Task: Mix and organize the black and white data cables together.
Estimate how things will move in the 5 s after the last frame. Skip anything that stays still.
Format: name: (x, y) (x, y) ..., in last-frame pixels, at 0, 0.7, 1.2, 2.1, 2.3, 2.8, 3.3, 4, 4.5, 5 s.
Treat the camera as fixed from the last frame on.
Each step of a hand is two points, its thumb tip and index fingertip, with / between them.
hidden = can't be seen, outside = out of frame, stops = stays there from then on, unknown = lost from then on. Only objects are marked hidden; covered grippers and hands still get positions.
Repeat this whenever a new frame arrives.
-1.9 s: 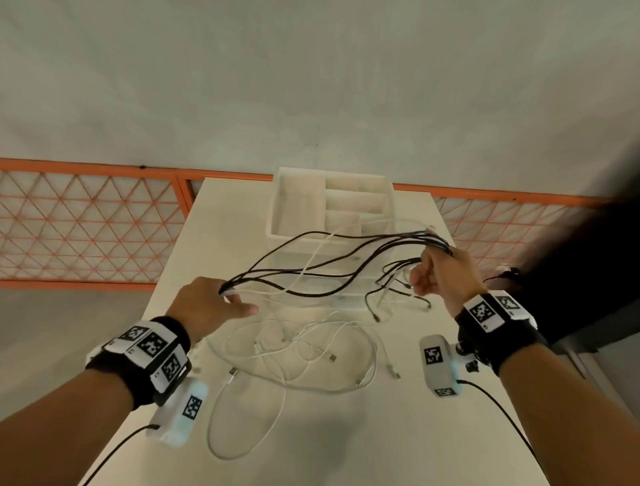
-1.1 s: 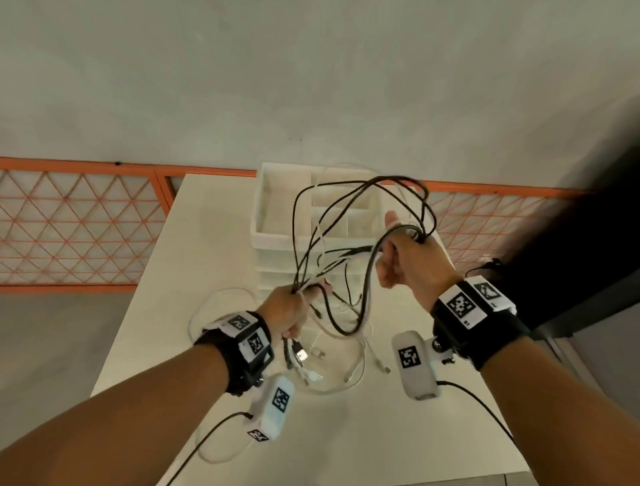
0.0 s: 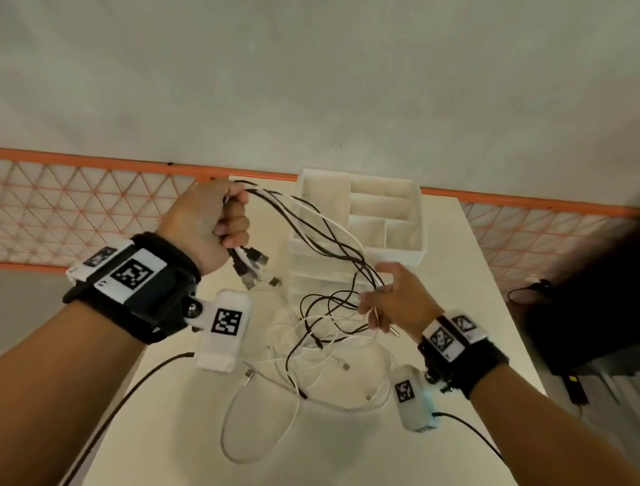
bunch of black and white data cables: (325, 246) (338, 303) (334, 320) (333, 312) (323, 316) (340, 250) (354, 263) (337, 284) (331, 290) (330, 291)
left hand: (243, 192)/(241, 199) (291, 292)/(288, 299) (333, 260)/(330, 269) (315, 260)/(317, 285) (316, 265)/(314, 295) (281, 227)/(263, 231) (274, 262)/(251, 286) (236, 235)/(241, 256) (258, 257)/(256, 272) (252, 263)/(243, 275)
right hand: (362, 299)/(374, 267) (487, 230)/(478, 214) (333, 272)/(328, 259) (339, 264)/(334, 271) (318, 306)/(318, 244) (392, 288)/(396, 321) (445, 276)/(454, 276) (397, 355)/(412, 331) (360, 377)/(360, 381) (324, 346)/(329, 349)

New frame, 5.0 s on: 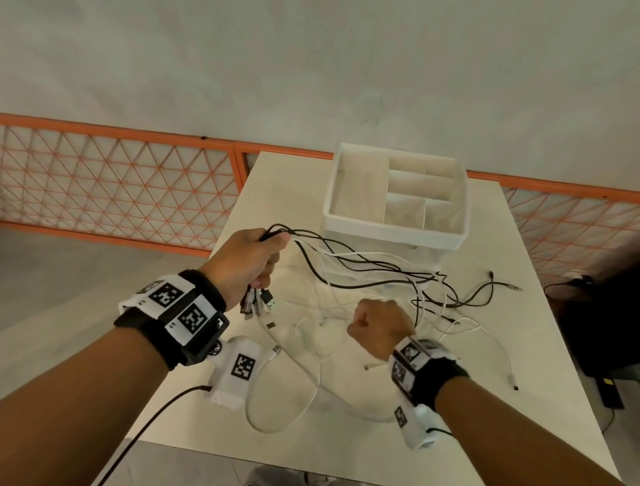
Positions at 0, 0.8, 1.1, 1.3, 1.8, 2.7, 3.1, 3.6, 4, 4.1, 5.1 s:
bunch of black and white data cables: (365, 269) (396, 264) (443, 278) (350, 244) (367, 275) (376, 276) (377, 270) (386, 285) (387, 273) (389, 271) (412, 271)
thin white data cable: hidden (342, 368) (342, 368) (342, 368) (421, 272) (435, 248) (393, 221) (413, 236) (432, 211) (430, 205) hidden
left hand: (287, 236)/(278, 247) (337, 228)/(340, 243) (331, 219)/(327, 240) (309, 182)/(292, 206) (302, 234)/(302, 251) (300, 246)/(288, 257) (314, 226)/(299, 240) (309, 262)/(300, 264) (318, 218)/(307, 235) (313, 196)/(305, 225) (338, 254)/(302, 282)
right hand: (352, 324)/(357, 327) (324, 288)/(317, 297) (311, 258)/(328, 254) (378, 277)/(386, 288) (427, 168)/(411, 193) (441, 204)/(444, 218) (457, 231)/(445, 257) (509, 210)/(494, 224) (557, 214)/(551, 220) (544, 222)/(541, 222) (484, 281)/(483, 283)

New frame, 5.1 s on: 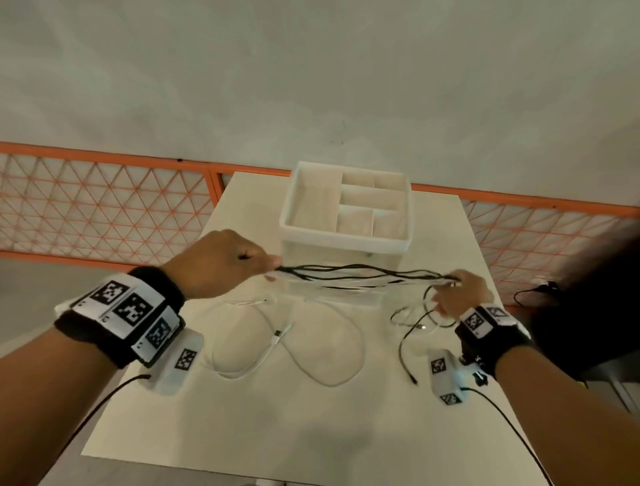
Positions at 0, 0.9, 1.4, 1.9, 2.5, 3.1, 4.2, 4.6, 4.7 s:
bunch of black and white data cables: (360, 275) (420, 299) (338, 333) (314, 297) (303, 296) (304, 294) (302, 254) (288, 286) (294, 286)
thick white data cable: (290, 351) (290, 351) (290, 351) (240, 361) (245, 367) (244, 371) (247, 341) (230, 335) (236, 337)
left hand: (282, 258)/(248, 284) (319, 298)/(307, 321) (238, 323)/(233, 337) (252, 264)/(256, 280) (249, 266)/(236, 279) (241, 273)/(235, 277) (270, 251)/(273, 253) (268, 260)/(272, 265) (262, 253)/(264, 258)
right hand: (433, 284)/(433, 286) (311, 337)/(316, 321) (392, 342)/(409, 308) (258, 348)/(277, 347) (284, 344)/(284, 338) (282, 341)/(292, 336) (273, 305)/(263, 305) (258, 272)/(279, 253) (266, 265)/(291, 259)

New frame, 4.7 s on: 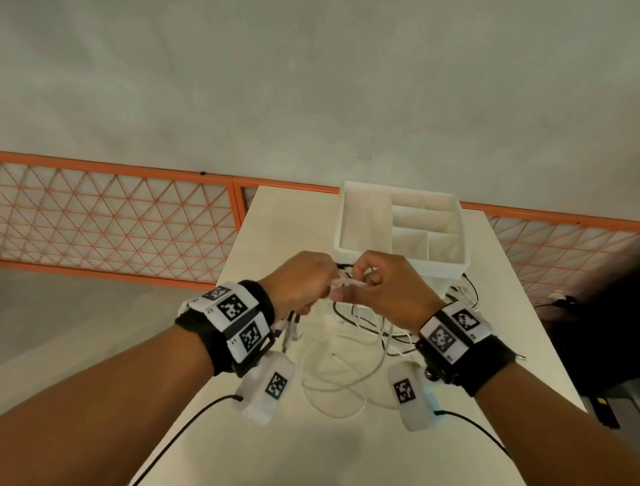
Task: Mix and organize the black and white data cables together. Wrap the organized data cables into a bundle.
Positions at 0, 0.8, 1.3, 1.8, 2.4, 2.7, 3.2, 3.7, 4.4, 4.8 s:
bunch of black and white data cables: (365, 316) (368, 303) (367, 316) (342, 289) (402, 289) (417, 339) (461, 322) (398, 305) (382, 308) (377, 303)
left hand: (330, 280)/(334, 286) (302, 234)/(287, 253) (342, 239)/(337, 265) (258, 218)/(240, 259) (303, 274)/(268, 300) (326, 292)/(324, 318) (383, 328)/(382, 317) (316, 292)/(319, 285) (317, 264)/(329, 268) (327, 265)/(335, 280)
right hand: (334, 293)/(357, 285) (456, 354)/(462, 345) (331, 293)/(351, 205) (423, 334)/(434, 342) (486, 270)/(496, 267) (464, 355)/(459, 330) (373, 320)/(374, 313) (355, 307)/(347, 284) (339, 303)/(325, 273) (340, 292)/(357, 291)

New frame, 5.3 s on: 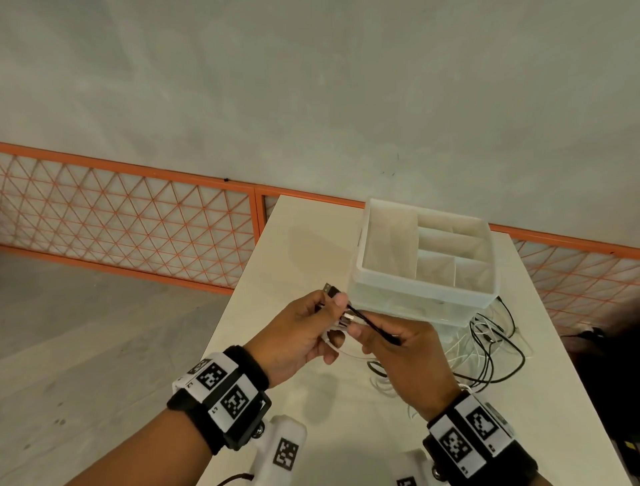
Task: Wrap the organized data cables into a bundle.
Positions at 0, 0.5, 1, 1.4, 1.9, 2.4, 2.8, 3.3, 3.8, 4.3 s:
bunch of black and white data cables: (395, 341) (388, 332) (447, 357) (446, 369) (450, 372) (440, 382) (441, 388) (444, 391) (453, 390) (464, 389)
left hand: (346, 301)/(351, 311) (358, 304)/(338, 308) (334, 264)/(351, 308) (340, 292)/(331, 304) (353, 291)/(345, 296) (339, 334)/(349, 352) (343, 358)/(341, 365) (346, 369)/(362, 379) (362, 364)/(358, 386) (367, 368)/(358, 376)
right hand: (355, 326)/(349, 311) (350, 316)/(350, 314) (334, 320)/(332, 307) (342, 344)/(341, 318) (345, 333)/(352, 328) (341, 372)/(362, 372) (350, 382)/(351, 376) (359, 389)/(353, 380) (361, 393)/(369, 379) (371, 407)/(383, 411)

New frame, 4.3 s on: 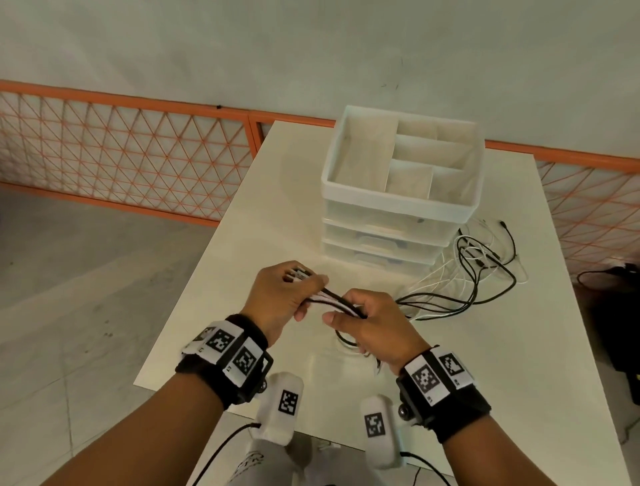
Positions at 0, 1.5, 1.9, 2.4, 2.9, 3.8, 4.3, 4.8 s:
bunch of black and white data cables: (420, 301) (300, 219) (301, 232) (349, 250) (347, 241) (337, 247) (324, 250) (320, 203)
left hand: (324, 280)/(315, 287) (201, 106)/(180, 137) (183, 153)/(170, 193) (244, 164)/(232, 195) (207, 92)/(216, 131) (227, 92)/(228, 143) (277, 121)/(281, 151) (292, 189)/(289, 241)
right hand: (325, 314)/(336, 319) (392, 303)/(394, 293) (437, 250)/(452, 251) (505, 226)/(483, 239) (465, 308)/(489, 335) (507, 257)/(505, 267) (442, 240)/(455, 209) (315, 207)/(319, 191)

